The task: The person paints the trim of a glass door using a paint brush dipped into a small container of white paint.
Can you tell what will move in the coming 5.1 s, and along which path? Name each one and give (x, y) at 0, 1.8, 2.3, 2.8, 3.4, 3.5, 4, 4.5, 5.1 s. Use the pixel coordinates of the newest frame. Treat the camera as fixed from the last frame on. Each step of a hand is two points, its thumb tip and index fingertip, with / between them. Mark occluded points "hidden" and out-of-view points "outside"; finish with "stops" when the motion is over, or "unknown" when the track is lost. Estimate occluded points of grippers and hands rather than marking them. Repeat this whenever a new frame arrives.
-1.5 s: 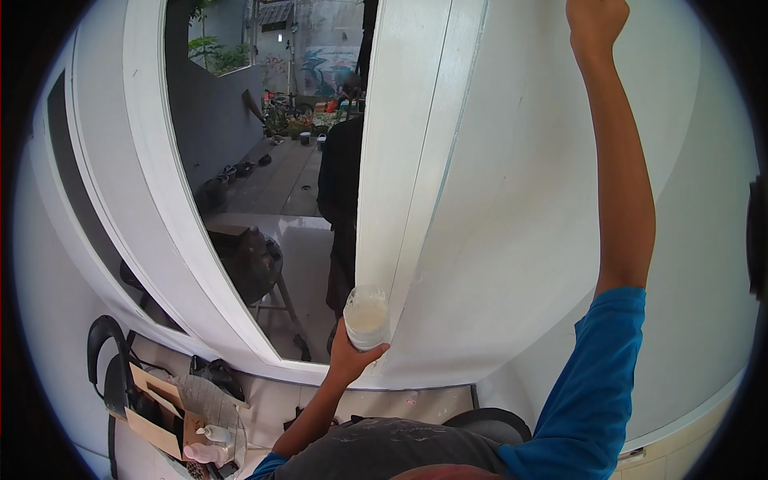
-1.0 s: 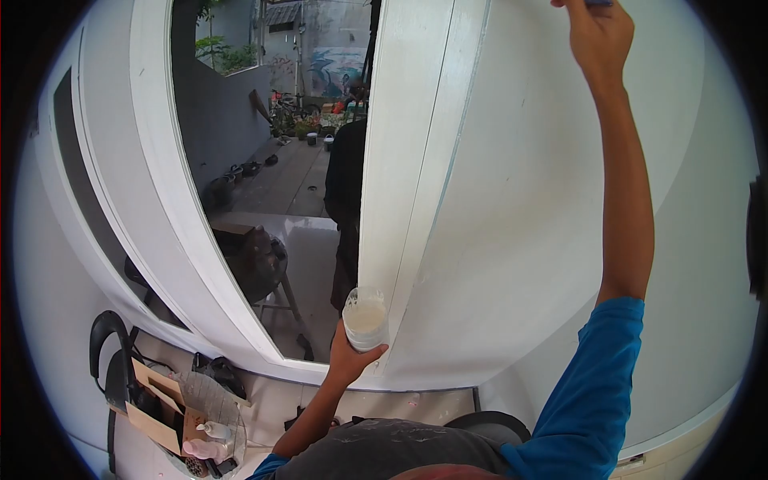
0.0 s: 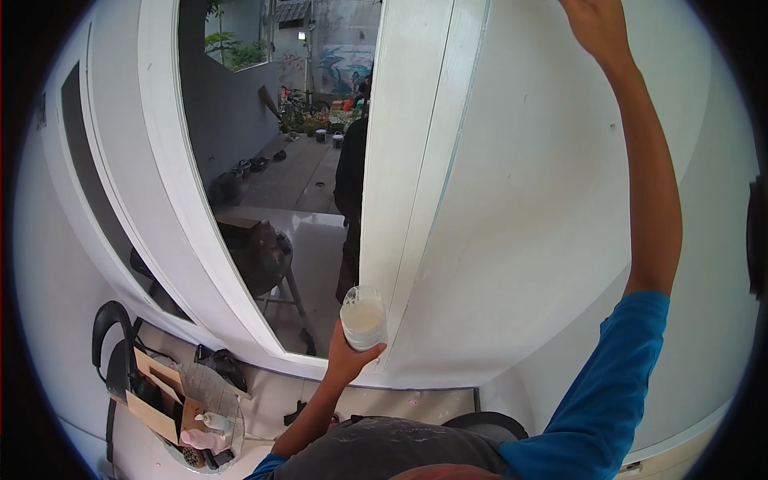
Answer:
small clear plastic paint container: (362, 318) hidden (356, 299) (357, 300) (352, 299) (353, 300) (355, 303) (360, 306) (368, 315)
paint brush with purple-tipped handle: hidden hidden outside outside outside outside hidden hidden (522, 10)

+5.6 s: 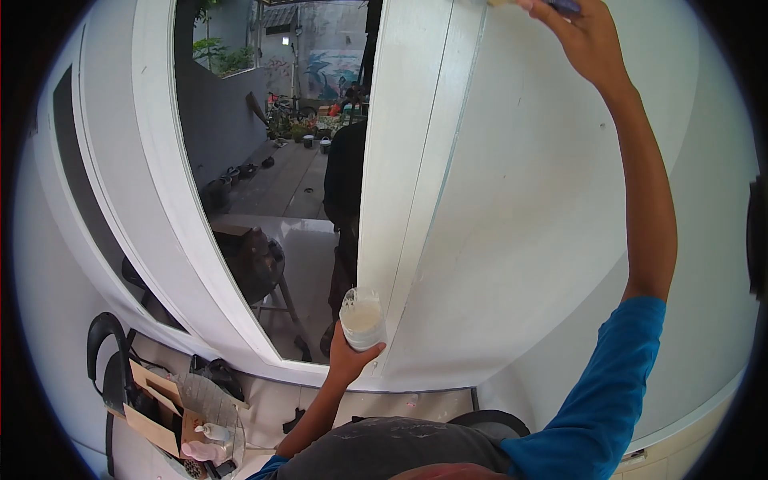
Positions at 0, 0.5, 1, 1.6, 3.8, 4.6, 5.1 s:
small clear plastic paint container: (362, 319) (354, 311) (346, 303) (347, 302) (348, 317) (353, 320) (356, 326)
paint brush with purple-tipped handle: (528, 2) hidden hidden hidden hidden (443, 72) (430, 156)

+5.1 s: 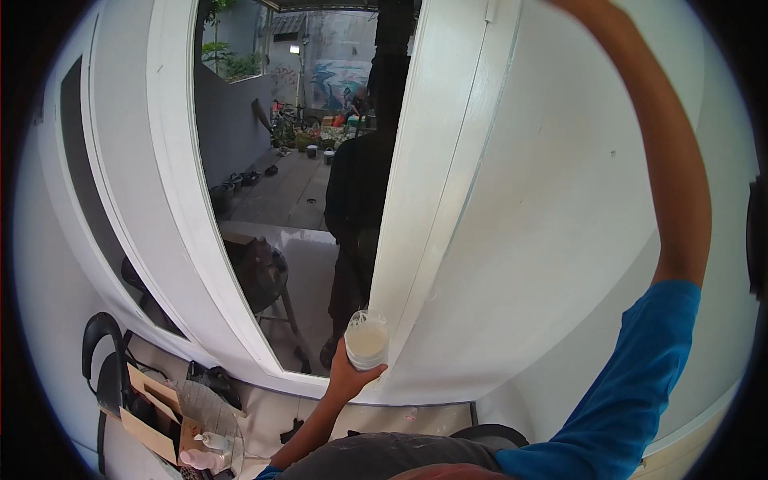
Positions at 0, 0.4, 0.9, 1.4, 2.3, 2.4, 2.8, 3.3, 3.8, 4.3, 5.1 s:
small clear plastic paint container: (368, 343) (371, 348) (392, 365) (400, 364) (390, 374) (389, 373) (391, 372) (395, 367) (392, 365) (389, 364) (393, 358)
paint brush with purple-tipped handle: (466, 188) (449, 266) (447, 336) (447, 346) (405, 371) (403, 371) (408, 364) (418, 362) (414, 359) (413, 355) (415, 350)

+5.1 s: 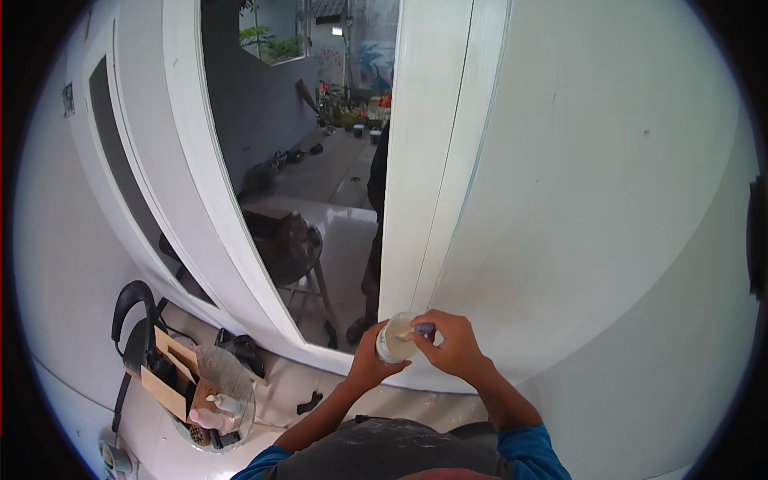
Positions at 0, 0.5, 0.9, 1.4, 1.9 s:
small clear plastic paint container: (397, 338) (395, 332) (398, 330) (401, 317) (410, 311)
paint brush with purple-tipped handle: (412, 332) (411, 330) (415, 328) (451, 307) (469, 278)
left hand: (408, 365)/(387, 323) (407, 359)/(384, 318) (410, 357)/(388, 316) (412, 347)/(388, 307) (422, 342)/(399, 301)
right hand: (410, 336)/(415, 324) (410, 334)/(413, 324) (415, 330)/(419, 319) (468, 292)/(473, 295) (498, 269)/(495, 272)

